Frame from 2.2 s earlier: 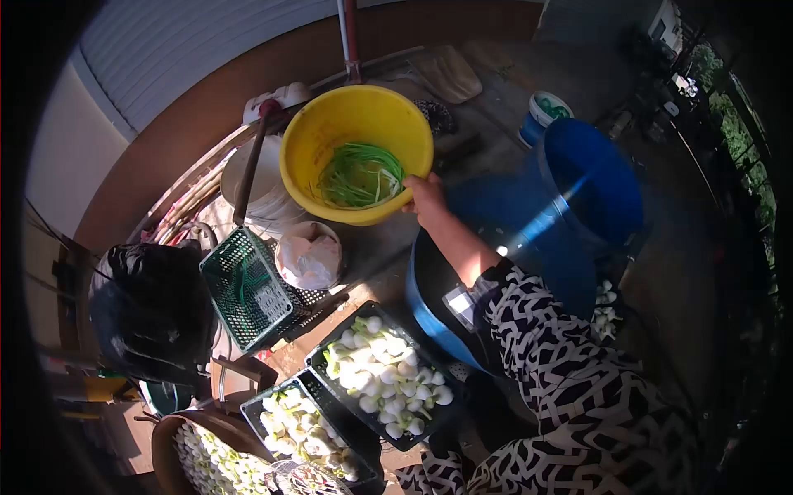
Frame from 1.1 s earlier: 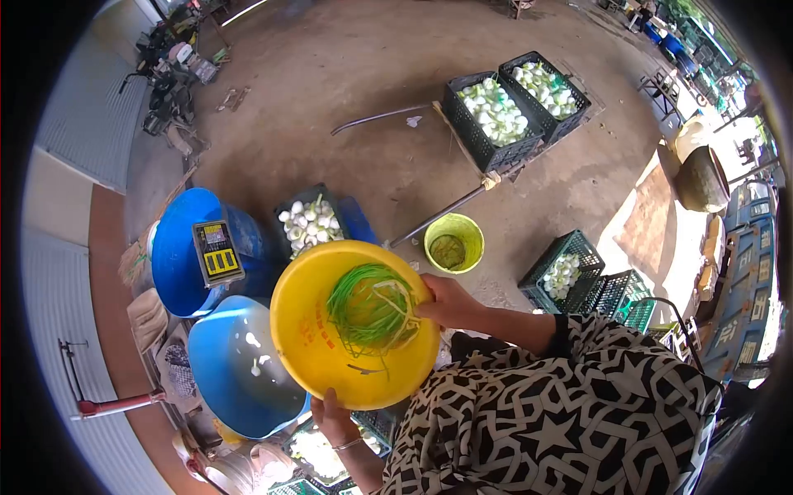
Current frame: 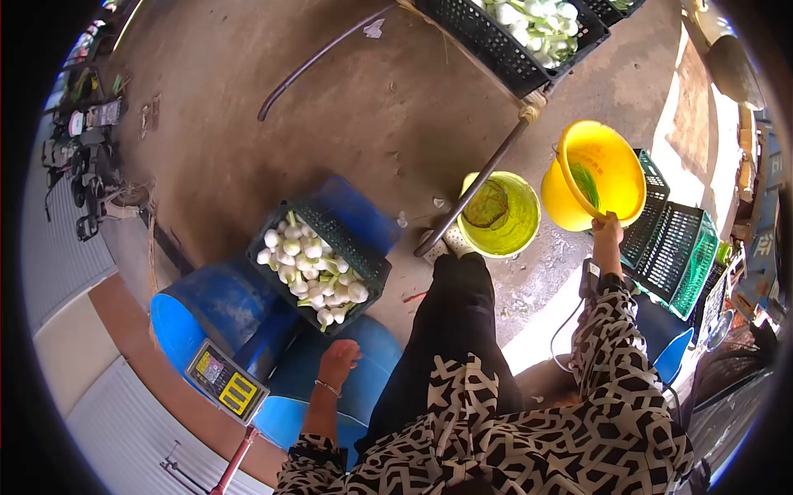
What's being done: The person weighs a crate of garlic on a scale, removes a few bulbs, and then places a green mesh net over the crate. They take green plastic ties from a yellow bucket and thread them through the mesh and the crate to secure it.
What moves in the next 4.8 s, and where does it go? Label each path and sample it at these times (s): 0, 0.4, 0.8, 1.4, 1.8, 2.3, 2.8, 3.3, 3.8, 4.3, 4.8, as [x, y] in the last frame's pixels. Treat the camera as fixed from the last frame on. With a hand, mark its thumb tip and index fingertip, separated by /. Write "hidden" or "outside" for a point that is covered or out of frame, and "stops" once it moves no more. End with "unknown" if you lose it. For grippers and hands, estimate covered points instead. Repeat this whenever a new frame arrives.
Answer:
yellow plastic bucket: [592, 177] [572, 181] [571, 196] [571, 196] [574, 196] [557, 276] [564, 272] stops
lime green plastic bucket: [498, 214] [498, 214] [498, 214] [492, 218] [486, 221] [486, 221] [491, 217] [567, 210] stops
handcart loaded with black garlic crates: [514, 43] [514, 43] [514, 43] [514, 43] [514, 43] [514, 43] [514, 43] [514, 43] [514, 15] [552, 24] [559, 7]
left hand: [354, 347]/[355, 346] [370, 348]/[371, 351] [372, 329]/[373, 330] [381, 335]/[380, 335] [383, 330]/[380, 328] [388, 311]/[386, 313] [373, 304]/[371, 304] [368, 312]/[367, 314] [357, 324]/[359, 321] [337, 288]/[324, 273] [346, 131]/[328, 107]
right hand: [608, 211]/[607, 212] [583, 217]/[580, 219] [509, 235]/[506, 234] [478, 234]/[482, 237] [564, 231]/[561, 234] [540, 307]/[534, 308] [502, 244]/[497, 247] [554, 233]/[548, 235] [431, 219]/[433, 225] [518, 226]/[521, 232] [540, 188]/[545, 197]

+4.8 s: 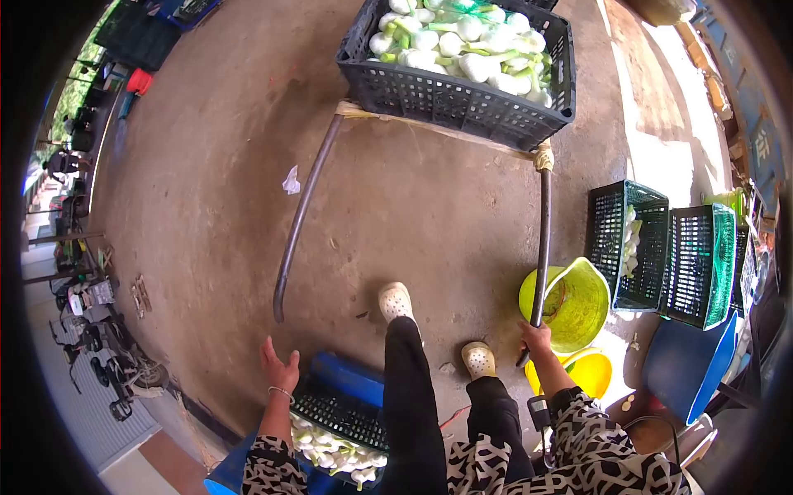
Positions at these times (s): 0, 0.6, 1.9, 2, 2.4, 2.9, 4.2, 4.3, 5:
handcart loaded with black garlic crates: [458, 72] [419, 49] [380, 27] stops
left hand: [294, 354]/[266, 336] [297, 328]/[288, 307] [278, 387]/[281, 383] [282, 396]/[284, 394] [288, 405]/[296, 402] [303, 426]/[310, 423] unknown
right hand: [520, 321]/[528, 327] [447, 295]/[451, 305] [336, 266]/[354, 263] [356, 257]/[368, 254] [466, 229]/[471, 231] [274, 216]/[291, 215] [144, 318]/[151, 305] [138, 327]/[146, 314] [130, 363]/[133, 360]

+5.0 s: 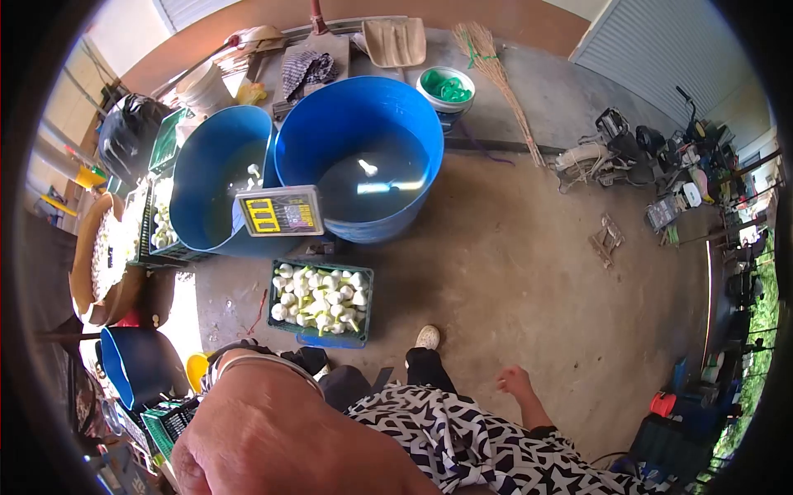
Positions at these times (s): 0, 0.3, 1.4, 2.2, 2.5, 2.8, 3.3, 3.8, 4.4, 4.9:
small wooden folding stool: [606, 240] [606, 240] [609, 238] [598, 269] [631, 276] [635, 282] [585, 272] [513, 271] [390, 392] [330, 438]
right hand: [502, 374]/[499, 375] [543, 325]/[540, 325] [616, 232]/[617, 231] [619, 259]/[619, 254] [637, 272]/[640, 269] [637, 293]/[637, 288] [597, 299]/[596, 291] [513, 301]/[516, 288] [368, 414]/[375, 400] [308, 443]/[324, 444]

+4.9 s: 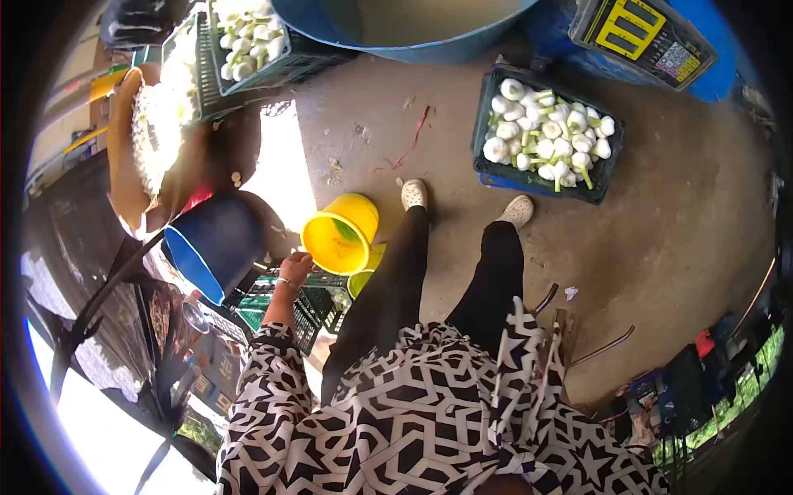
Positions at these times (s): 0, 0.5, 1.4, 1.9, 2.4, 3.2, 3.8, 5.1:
yellow plastic bucket: [341, 235] [341, 235] [489, 261] [610, 281] [621, 245] [629, 204] stops
small wooden folding stool: [561, 337] [500, 292] [520, 283] stops
dark green crate of garlic: [548, 134] [548, 134] [548, 134] [548, 134] [545, 142] [550, 144] [547, 139] [561, 160]
left hand: [310, 258]/[311, 258] [348, 226]/[358, 204] unknown
right hand: [543, 348]/[556, 346] [492, 298]/[504, 300] unknown

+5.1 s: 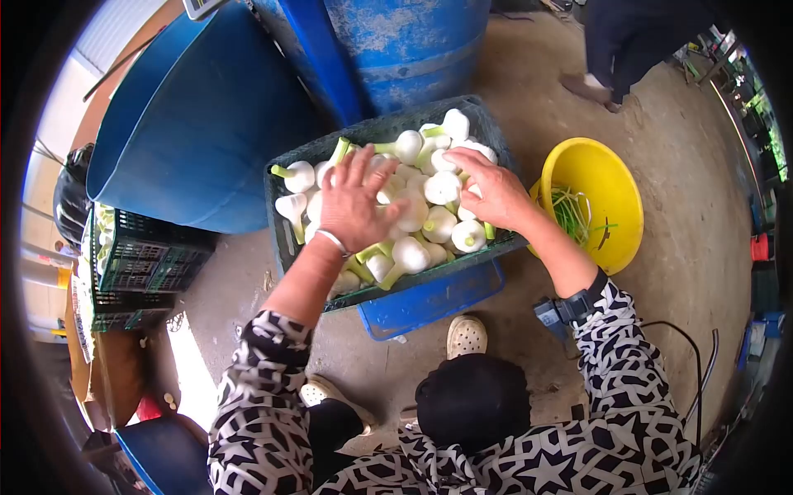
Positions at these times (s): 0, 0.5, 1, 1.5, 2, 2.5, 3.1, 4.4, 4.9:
white garlic bulb with stalk: [489, 226] [489, 226] [489, 226] [489, 226] [489, 226] [489, 226] [478, 228] stops
left hand: [398, 200]/[388, 175] [418, 208]/[397, 176] [256, 226]/[273, 227] [269, 237]/[290, 232] [285, 295]/[293, 290] [274, 298]/[286, 292] [269, 275]/[283, 282] stops
right hand: [469, 193]/[450, 160] [418, 93]/[415, 79] [441, 191]/[440, 174] [440, 177]/[446, 175] [527, 166]/[507, 182] [528, 195]/[520, 196] [493, 234]/[500, 232] [490, 213]/[481, 202] [476, 186]/[468, 176]

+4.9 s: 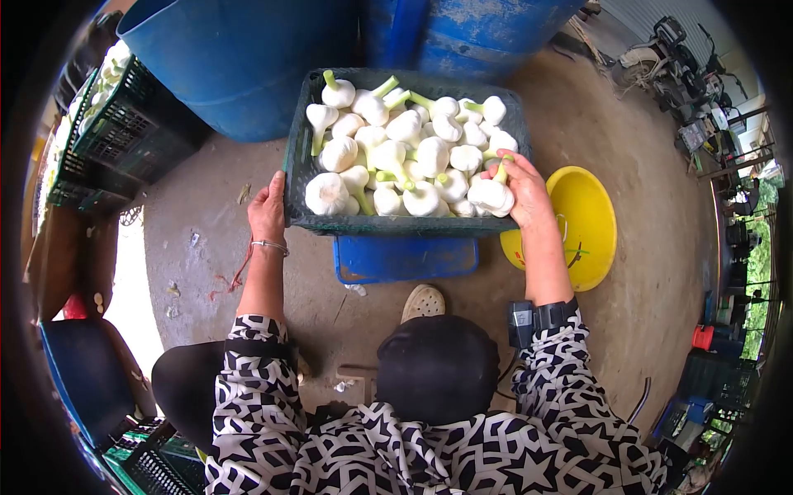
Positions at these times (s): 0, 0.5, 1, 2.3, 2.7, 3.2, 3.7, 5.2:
green mesh net: [294, 155] [294, 155] [294, 155] [304, 148] [297, 163] [298, 145] [310, 137] [480, 191]
left hand: [278, 173]/[285, 190] [277, 173]/[284, 188] [280, 176]/[287, 190] [318, 187]/[305, 179] [293, 193]/[287, 187] [294, 167]/[289, 164] [317, 165]/[317, 163] [327, 195]/[321, 186]
right hand: [505, 160]/[498, 151] [479, 165]/[493, 154] [474, 192]/[486, 182] [322, 97]/[328, 90] [415, 92]/[417, 90] [399, 96]/[405, 76] [386, 125]/[397, 103] [569, 201]/[565, 204]

